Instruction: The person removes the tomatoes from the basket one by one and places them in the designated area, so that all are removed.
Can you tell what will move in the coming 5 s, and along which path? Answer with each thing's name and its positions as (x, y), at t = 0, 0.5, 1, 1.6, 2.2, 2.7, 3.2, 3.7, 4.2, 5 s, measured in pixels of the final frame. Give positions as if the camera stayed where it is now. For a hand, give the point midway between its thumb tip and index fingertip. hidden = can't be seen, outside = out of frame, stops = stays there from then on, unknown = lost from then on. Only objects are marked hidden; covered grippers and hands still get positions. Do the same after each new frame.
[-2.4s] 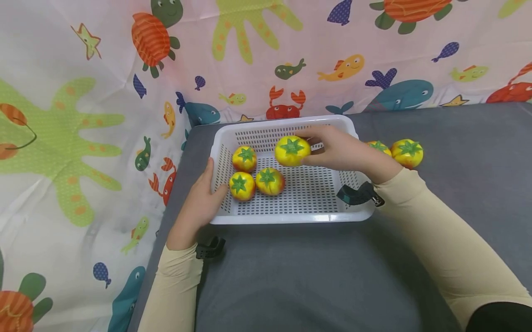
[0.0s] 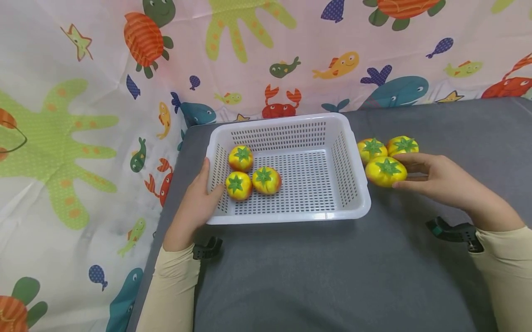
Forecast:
yellow-red tomato: (386, 172) (382, 178) stops
right hand: (391, 172) (385, 179) (383, 181) (384, 179) (383, 181) (390, 187) (403, 182) (397, 165) (369, 152) (322, 148)

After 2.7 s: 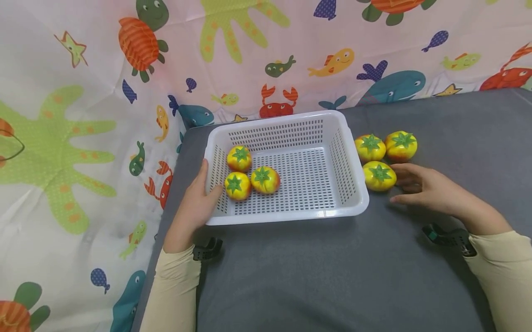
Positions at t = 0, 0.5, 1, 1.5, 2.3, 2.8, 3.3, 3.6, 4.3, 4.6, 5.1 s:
right hand: (389, 183) (402, 177) (395, 161) (366, 148) (319, 146) (297, 145) (275, 147) (265, 153) (261, 165) (261, 169) (262, 177)

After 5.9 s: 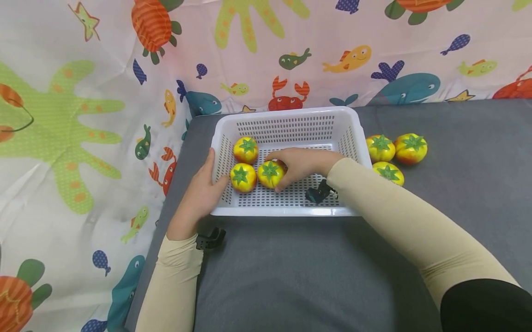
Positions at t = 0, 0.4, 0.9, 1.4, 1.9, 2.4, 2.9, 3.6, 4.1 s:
yellow-red tomato: (272, 174) (273, 174) (281, 168) (284, 158) (287, 152) (300, 154) (316, 155) (354, 151) (382, 148)
right hand: (272, 177) (274, 175) (280, 169) (285, 160) (287, 155) (298, 158) (314, 157) (353, 153) (382, 146)

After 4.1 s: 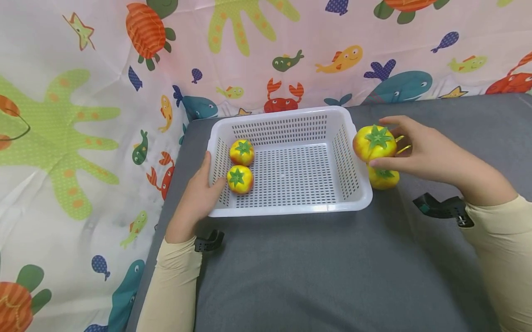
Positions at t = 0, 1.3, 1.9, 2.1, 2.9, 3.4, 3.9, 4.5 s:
yellow-red tomato: (374, 146) (420, 166) (418, 172) stops
right hand: (374, 144) (420, 168) (419, 173) (418, 174) (415, 173) (419, 170) (426, 155) (405, 140)

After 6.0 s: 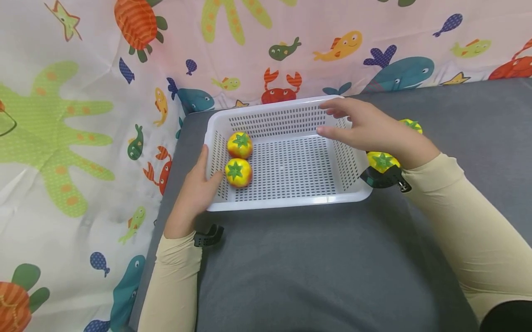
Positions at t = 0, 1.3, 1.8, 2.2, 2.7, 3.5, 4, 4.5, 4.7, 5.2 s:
yellow-red tomato: (239, 173) (239, 173) (239, 173) (239, 173) (237, 172) (240, 180) (243, 181) (252, 171) (253, 170) (262, 165)
right hand: (320, 120) (265, 141) (250, 145) (241, 155) (238, 172) (240, 178) (245, 181) (252, 172) (254, 170) (264, 166)

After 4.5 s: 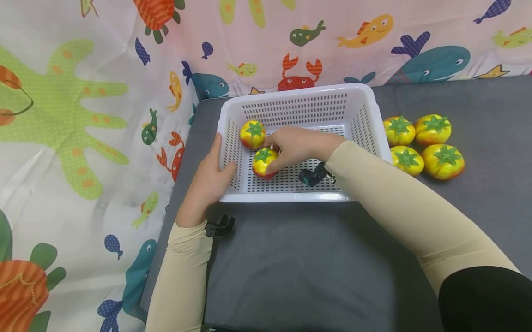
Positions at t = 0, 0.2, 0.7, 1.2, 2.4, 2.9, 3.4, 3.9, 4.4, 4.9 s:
yellow-red tomato: (266, 163) (267, 162) (278, 157) (286, 152) (318, 154) (344, 163) (377, 169) (421, 175) (420, 186) (414, 194)
right hand: (267, 164) (269, 162) (280, 158) (289, 151) (320, 154) (347, 161) (386, 167) (427, 176) (425, 184) (417, 195)

